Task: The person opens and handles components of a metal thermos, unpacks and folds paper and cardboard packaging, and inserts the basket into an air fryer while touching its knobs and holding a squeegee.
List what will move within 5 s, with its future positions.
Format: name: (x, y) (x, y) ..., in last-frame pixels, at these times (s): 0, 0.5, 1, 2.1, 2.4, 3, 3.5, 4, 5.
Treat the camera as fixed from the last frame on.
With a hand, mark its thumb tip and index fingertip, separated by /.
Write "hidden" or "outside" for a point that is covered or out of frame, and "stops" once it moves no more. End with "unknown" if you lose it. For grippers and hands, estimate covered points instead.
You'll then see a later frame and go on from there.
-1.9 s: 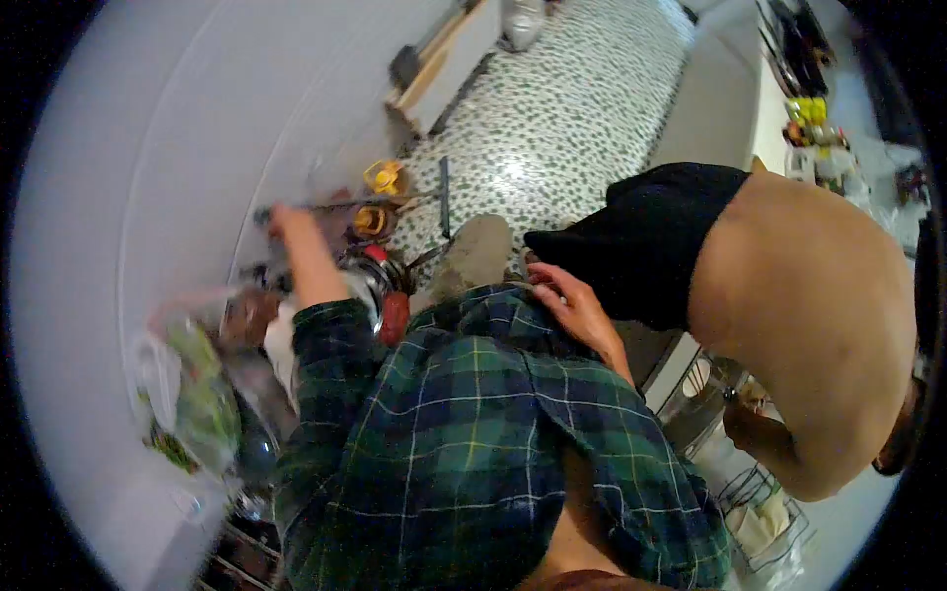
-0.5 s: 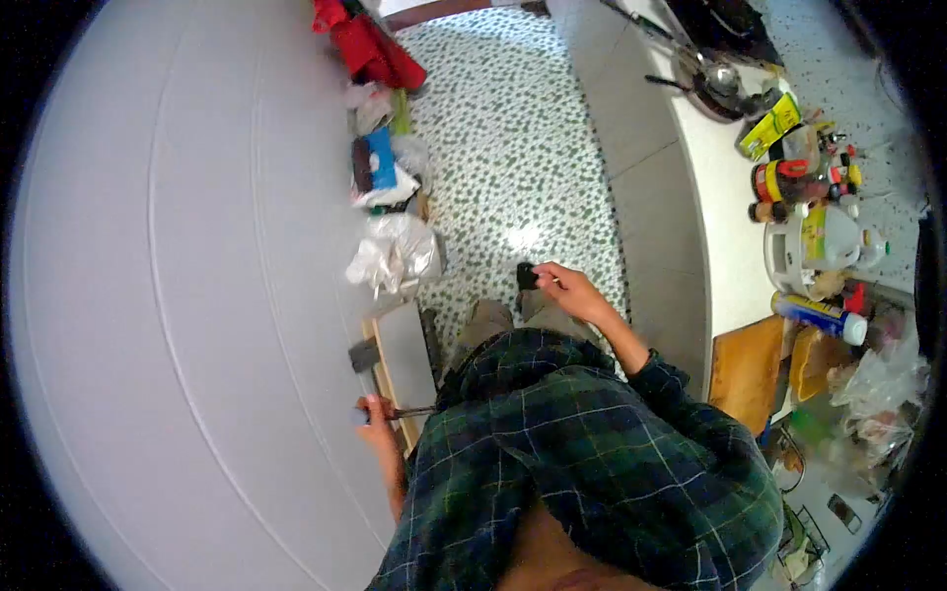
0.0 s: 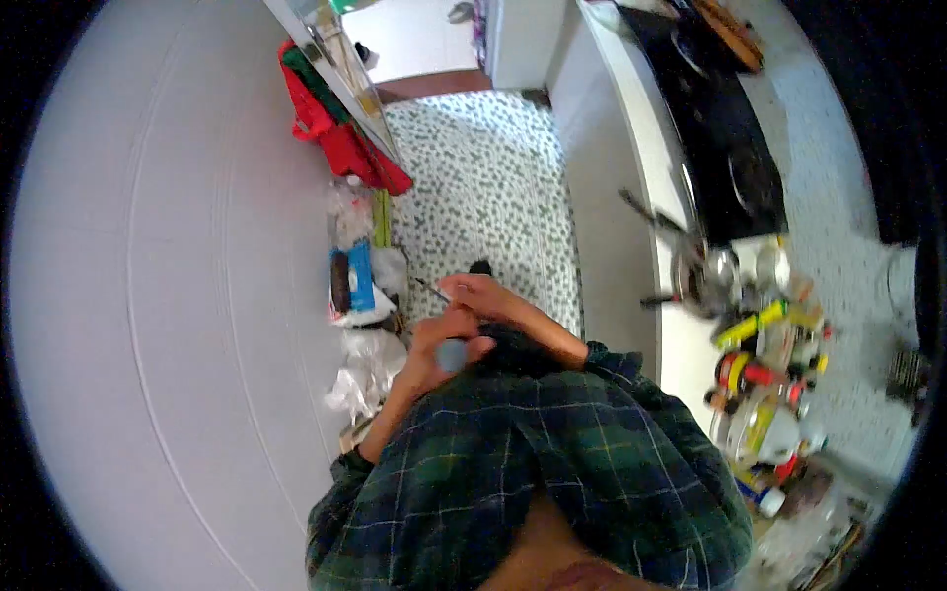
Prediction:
long-handled floor squeegee: (448, 328) (423, 170) (363, 159) (315, 19) (288, 1) outside outside outside outside
left hand: (481, 342)/(474, 335) (448, 35)/(444, 49) (363, 35)/(365, 43) outside outside outside outside outside outside
right hand: (448, 293)/(438, 289) (444, 66)/(439, 71) outside/(403, 1) outside outside outside outside outside outside

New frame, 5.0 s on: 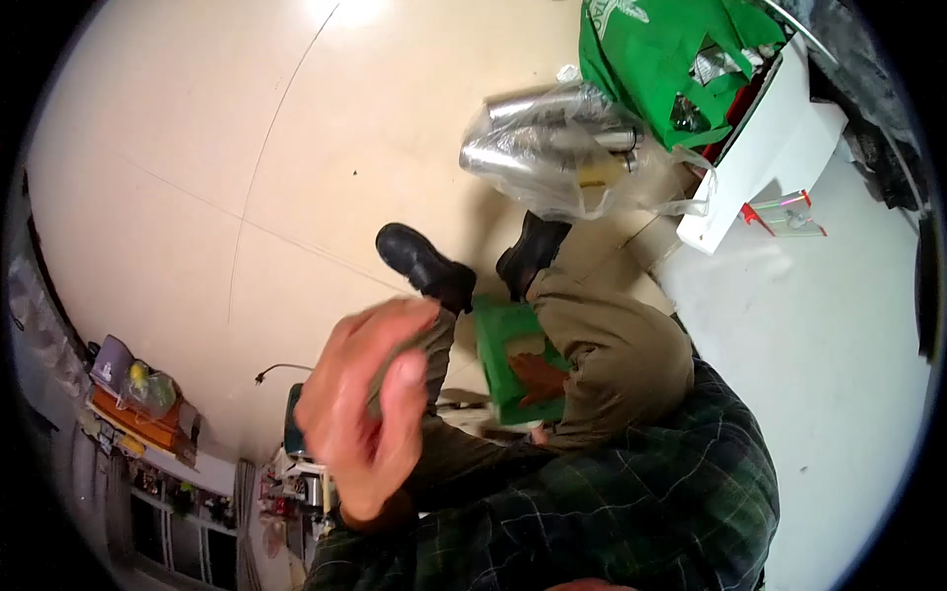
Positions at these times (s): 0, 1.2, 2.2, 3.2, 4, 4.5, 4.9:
steel thermos body: hidden hidden hidden (664, 578) (610, 429) (607, 433) (617, 445)
steel thermos lid: hidden hidden hidden (708, 586) (715, 481) (706, 445) (789, 472)
left hand: (413, 344)/(411, 309) outside outside (636, 545)/outside (625, 470)/(622, 371) (616, 471)/(618, 382) (612, 479)/(635, 400)
right hand: (617, 337)/(611, 344) (542, 180)/(547, 146) (513, 166)/(529, 132) outside/(729, 587) (705, 504)/(732, 447) (707, 482)/(714, 397) (759, 488)/(790, 455)

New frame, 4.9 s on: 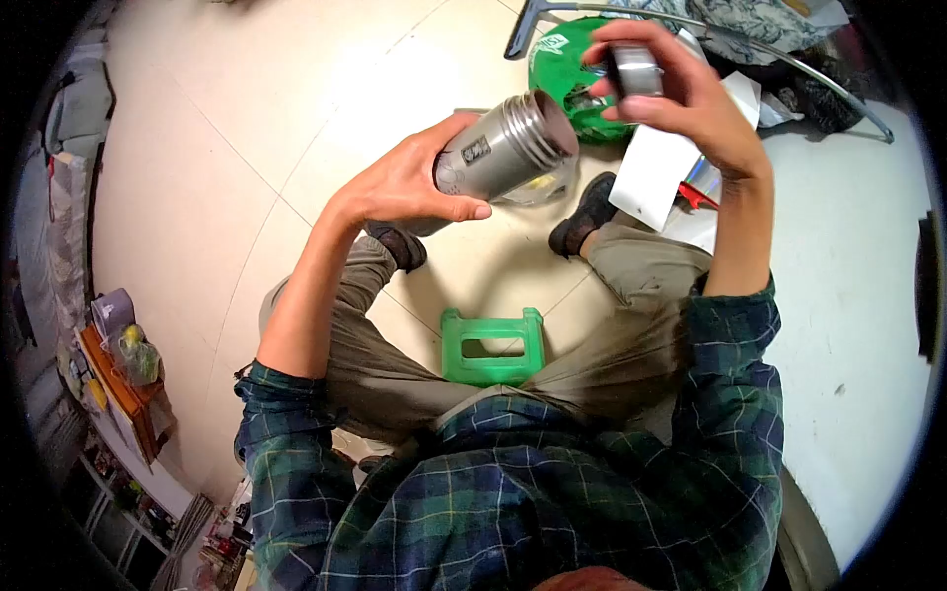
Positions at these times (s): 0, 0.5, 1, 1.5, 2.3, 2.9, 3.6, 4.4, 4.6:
steel thermos body: (481, 160) (469, 120) (484, 140) (478, 154) (397, 102) (399, 86) (503, 94) (502, 127) (502, 127)
steel thermos lid: (633, 71) (620, 116) (591, 98) (593, 96) (581, 120) (549, 146) (625, 101) (612, 116) (610, 115)
left hand: (491, 217)/(492, 129) (472, 182)/(468, 70) (496, 196)/(489, 105) (504, 205)/(493, 115) (347, 72)/(426, 68) (379, 64)/(397, 66) (521, 149)/(489, 61) (531, 162)/(485, 86) (532, 162)/(482, 88)
right hand: (625, 107)/(598, 49) (646, 118)/(582, 85) (544, 112)/(526, 49) (547, 92)/(530, 69) (575, 43)/(526, 64) (518, 96)/(503, 105) (578, 106)/(570, 63) (569, 97)/(561, 98) (569, 94)/(557, 102)

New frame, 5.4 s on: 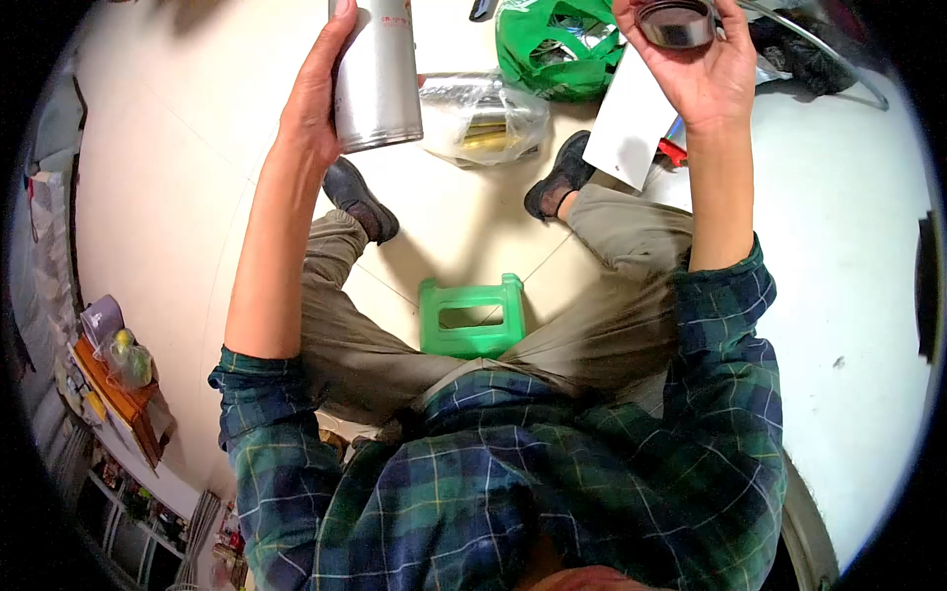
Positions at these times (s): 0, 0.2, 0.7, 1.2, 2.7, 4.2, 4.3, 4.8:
steel thermos body: (376, 66) (401, 63) (481, 77) (486, 97) (473, 119) (432, 71) (420, 71) (418, 46)
steel thermos lid: (678, 22) (626, 27) (552, 39) (544, 63) (546, 86) (463, 43) (452, 42) (433, 29)
left hand: (349, 11)/(385, 29) (429, 18)/(421, 26) (552, 107)/(525, 28) (511, 124)/(477, 59) (502, 143)/(496, 66) (353, 131)/(321, 60) (329, 134)/(291, 71) (324, 141)/(301, 86)
right hand: outside outside (582, 24)/outside (527, 22)/(523, 28) (573, 67)/(549, 20) (327, 58)/(366, 29) (303, 68)/(341, 38) (366, 61)/(369, 29)

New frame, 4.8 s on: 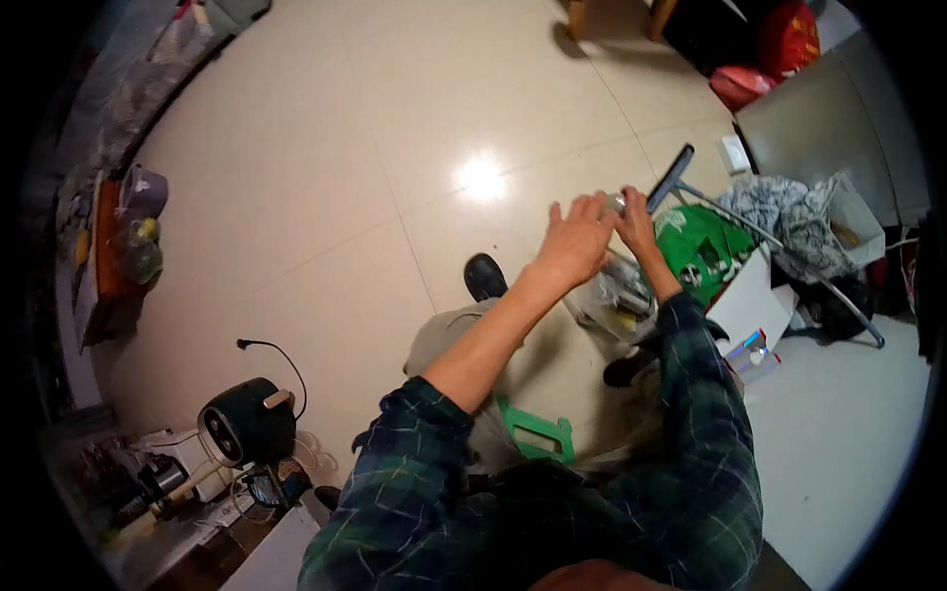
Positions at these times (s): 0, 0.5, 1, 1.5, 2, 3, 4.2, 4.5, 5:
key bunch with dark lanyard: hidden hidden hidden hidden hidden hidden (823, 147) (705, 224) (625, 260)
left hand: (606, 276)/(621, 230) (606, 258)/(613, 217) (632, 288)/(635, 257) (695, 349)/(692, 340) (682, 239)/(679, 230) (643, 62)/(638, 60) (788, 130)/(803, 143) (721, 232)/(716, 232) (635, 299)/(628, 296)
right hand: (610, 220)/(625, 199) (604, 226)/(621, 197) (672, 405)/(673, 385) (697, 386)/(693, 380) (700, 370)/(695, 367) outside (847, 147)/(848, 142) (727, 316)/(718, 328) (630, 259)/(622, 274)

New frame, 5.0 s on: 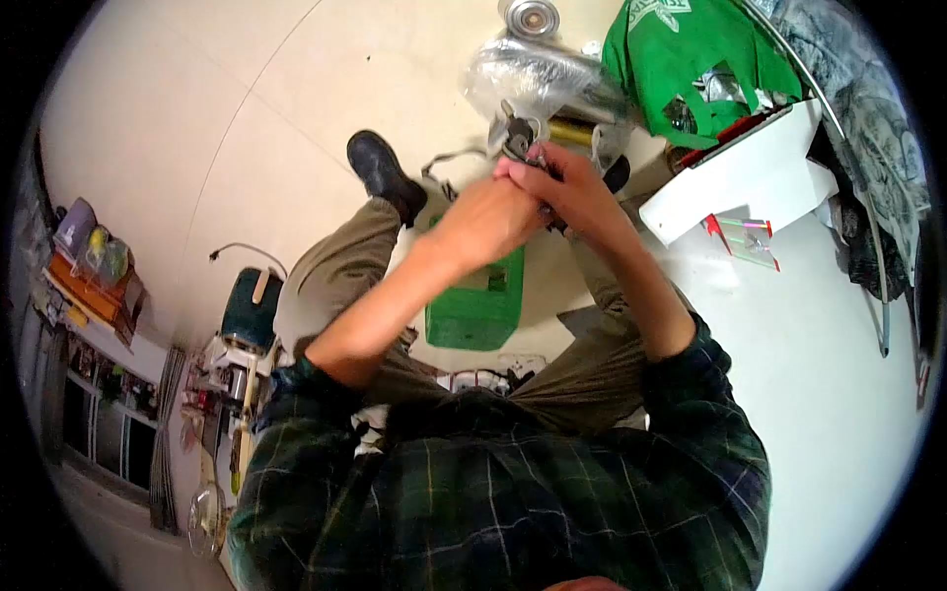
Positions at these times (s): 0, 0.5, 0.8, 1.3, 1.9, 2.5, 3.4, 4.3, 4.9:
steel thermos body: (527, 21) (527, 21) (527, 21) (527, 21) (528, 17) (542, 481) (507, 477) (399, 336) (451, 270)
steel thermos lid: (533, 16) (533, 16) (533, 16) (533, 16) (534, 7) outside (509, 551) (261, 429) (272, 324)
key bunch with dark lanyard: (518, 145) (520, 206) (500, 327) (618, 372) (714, 334) (613, 498) (595, 523) (572, 488) (565, 482)
left hand: (533, 219)/(525, 205) (502, 223)/(517, 217) (482, 318)/(490, 299) (573, 260)/(578, 243) (556, 38)/outside outside/(619, 551) (492, 571)/(529, 504) (217, 419)/(383, 428) (245, 352)/(373, 322)
right hand: (511, 172)/(508, 177) (603, 156)/(595, 126) (525, 337)/(505, 298) (685, 380)/(655, 376) (693, 337)/(686, 314) (627, 519)/(620, 506) (591, 557)/(605, 547) (558, 502)/(565, 491) (548, 495)/(560, 483)

